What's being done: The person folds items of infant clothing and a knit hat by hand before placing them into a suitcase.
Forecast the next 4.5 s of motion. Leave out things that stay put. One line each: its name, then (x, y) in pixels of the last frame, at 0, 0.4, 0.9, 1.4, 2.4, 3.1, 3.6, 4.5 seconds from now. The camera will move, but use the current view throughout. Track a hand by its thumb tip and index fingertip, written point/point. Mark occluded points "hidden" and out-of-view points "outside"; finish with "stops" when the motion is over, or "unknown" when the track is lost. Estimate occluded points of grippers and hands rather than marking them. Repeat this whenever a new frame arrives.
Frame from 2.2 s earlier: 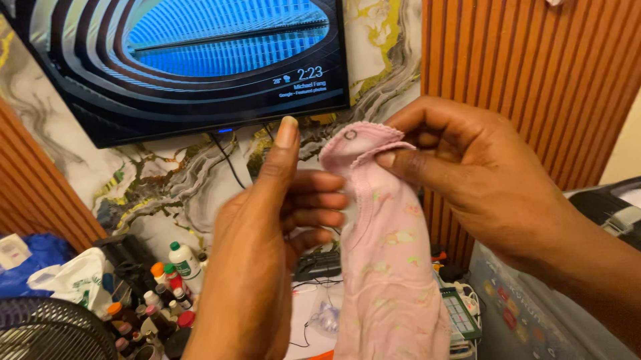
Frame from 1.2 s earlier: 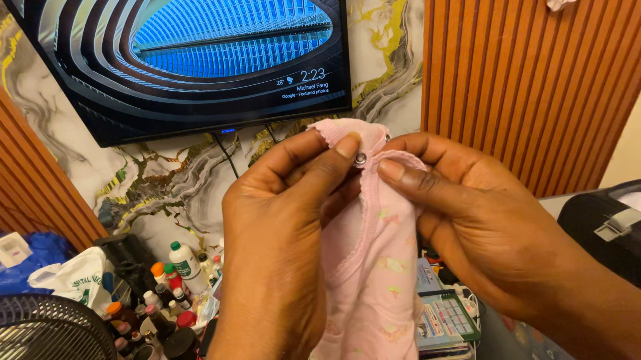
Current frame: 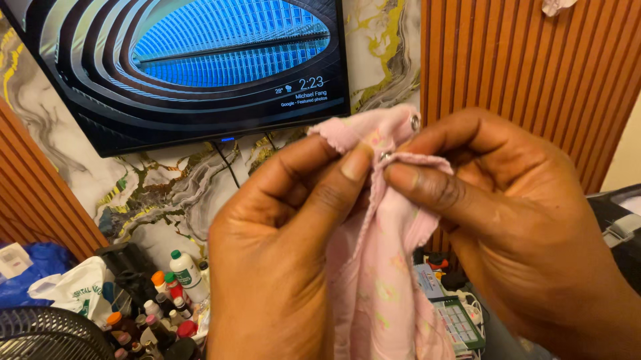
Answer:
pink patterned baby romper: (386, 255) (407, 263) (393, 273) (355, 287) (363, 295) (361, 302) (336, 299) (370, 303)
left hand: (360, 158)/(368, 132) (373, 191)/(381, 150) (358, 219)/(362, 183) (320, 212)/(317, 193) (342, 233)/(332, 221) (350, 248)/(337, 233) (320, 236)/(322, 218) (267, 249)/(266, 262)
right hand: (424, 172)/(414, 156) (440, 200)/(422, 186) (418, 207)/(400, 205) (378, 236)/(357, 221) (394, 236)/(385, 221) (387, 247)/(385, 227) (376, 262)/(370, 245) (372, 250)/(357, 226)

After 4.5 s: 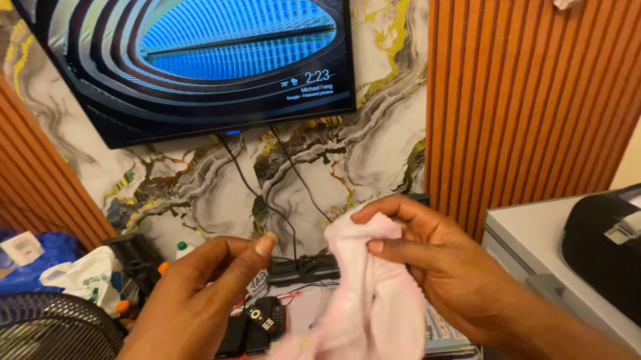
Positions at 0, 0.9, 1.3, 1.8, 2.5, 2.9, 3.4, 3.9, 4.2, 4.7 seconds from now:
pink patterned baby romper: (373, 300) (343, 283) (327, 285) (338, 279) (354, 292) (376, 326) (379, 313) (402, 312) (383, 285) (406, 251)
left hand: (269, 246)/(268, 259) (323, 211)/(325, 190) (228, 154)/(229, 133) (246, 145)/(245, 134) (254, 166)/(284, 170) (322, 263)/(320, 248) (356, 247)/(339, 230) (341, 234)/(370, 242) (317, 183)/(330, 176) (342, 118)/(375, 91)
right hand: (375, 247)/(359, 223) (366, 337)/(371, 323) (390, 264)/(384, 268) (407, 255)/(414, 285) (403, 257)/(400, 253) (380, 276)/(383, 279) (380, 247)/(363, 258) (378, 246)/(369, 249) (395, 211)/(385, 198) (421, 137)/(418, 107)

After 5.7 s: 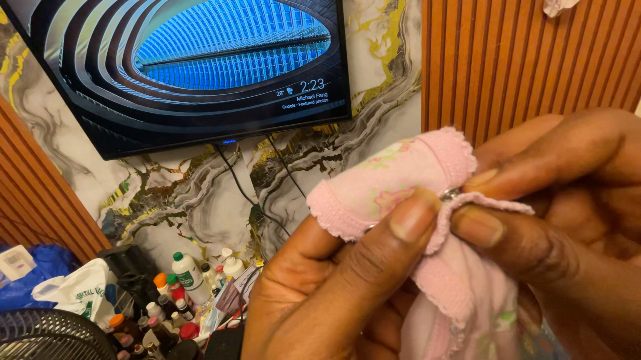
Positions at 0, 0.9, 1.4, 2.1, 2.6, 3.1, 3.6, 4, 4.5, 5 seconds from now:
pink patterned baby romper: (451, 280) (403, 291) (367, 283) (353, 303) (354, 307) (366, 300) (362, 304) (357, 305) (370, 311) (375, 308)
left hand: (406, 217)/(432, 166) (338, 239)/(366, 186) (295, 227)/(321, 184) (284, 218)/(312, 208) (302, 211)/(317, 208) (331, 208)/(332, 199) (324, 206)/(331, 197) (347, 230)/(339, 218) (351, 240)/(349, 217) (361, 236)/(362, 215)
right hand: (481, 223)/(503, 186) (425, 237)/(420, 209) (357, 205)/(359, 200) (358, 252)/(342, 216) (372, 260)/(347, 236) (383, 213)/(376, 199) (395, 237)/(389, 225) (369, 258)/(359, 250) (385, 236)/(379, 232) (389, 237)/(385, 227)

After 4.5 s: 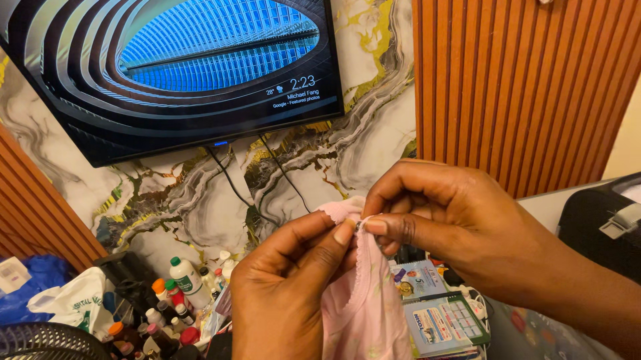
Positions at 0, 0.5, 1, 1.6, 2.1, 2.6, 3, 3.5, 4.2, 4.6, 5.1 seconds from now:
pink patterned baby romper: (366, 305) (371, 302) (359, 291) (413, 238) (408, 254) (409, 273) (368, 276) (391, 194) (409, 269) (362, 218) (360, 194)
left hand: (342, 234)/(339, 210) (352, 229)/(352, 207) (350, 229)/(340, 197) (347, 254)/(345, 245) (353, 293)/(369, 282) (296, 221)/(312, 215) (287, 203)/(300, 188) (265, 96)/(257, 84) (318, 244)/(339, 235) (279, 207)/(272, 182) (274, 179)/(266, 136)
right hand: (376, 227)/(370, 224) (380, 228)/(376, 218) (365, 218)/(372, 189) (409, 100)/(380, 99) (425, 134)/(394, 125) (456, 149)/(441, 140) (449, 169)/(448, 173) (477, 18)/(439, 15) (423, 164)/(400, 187) (425, 161)/(405, 170) (444, 132)/(430, 100)

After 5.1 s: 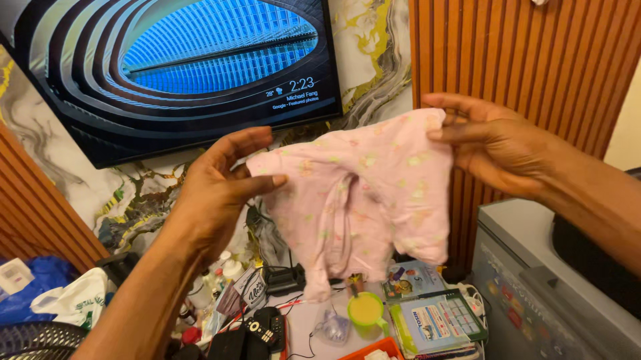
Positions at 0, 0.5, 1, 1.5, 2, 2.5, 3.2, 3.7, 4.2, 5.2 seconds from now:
pink patterned baby romper: (359, 195) (348, 141) (364, 168) (349, 178) (338, 188) (369, 203) (362, 168) (393, 213) (396, 214) (568, 253)
left hand: (275, 182)/(266, 140) (244, 104)/(243, 100) (219, 75)/(258, 80) (302, 121)/(306, 130) (278, 120)/(298, 114) (354, 190)/(367, 187) (326, 173)/(337, 151) (348, 177)/(394, 178) (365, 206)/(343, 199) (547, 207)/(529, 222)
right hand: (440, 133)/(426, 103) (445, 71)/(456, 51) (424, 63)/(420, 60) (353, 125)/(352, 107) (379, 154)/(374, 110) (384, 103)/(357, 112) (395, 145)/(368, 136) (395, 174)/(383, 144) (400, 187)/(389, 184) (600, 204)/(546, 211)

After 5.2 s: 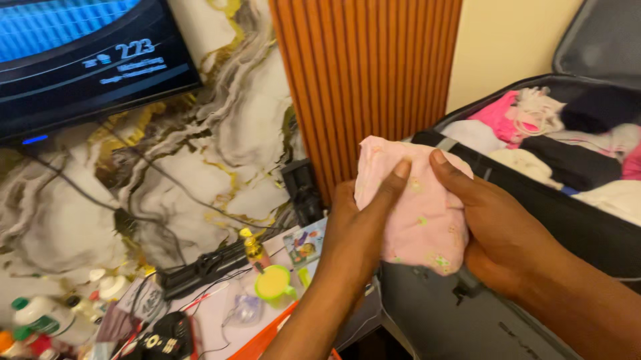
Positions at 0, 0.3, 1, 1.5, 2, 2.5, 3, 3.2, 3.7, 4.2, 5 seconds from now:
pink patterned baby romper: (416, 205) (517, 163) (612, 143) (570, 98) (509, 121) (503, 112) (499, 130) (498, 130) (497, 129) (497, 129) hidden
left hand: (394, 165)/(387, 179) (485, 112)/(472, 134) (579, 96)/(566, 131) (530, 117)/(524, 127) (489, 107)/(498, 117) (489, 145)/(498, 118) (489, 150)/(488, 124) (489, 154)/(488, 125) (453, 123)/(447, 113) (352, 347)/(346, 348) outside
right hand: (435, 154)/(399, 165) (556, 111)/(504, 130) outside/(610, 133) (607, 85)/(580, 98) (521, 125)/(517, 125) (498, 141)/(502, 113) (491, 150)/(490, 125) (490, 150)/(491, 124) (483, 136)/(486, 119) (395, 278)/(384, 260) (345, 330)/(334, 320)

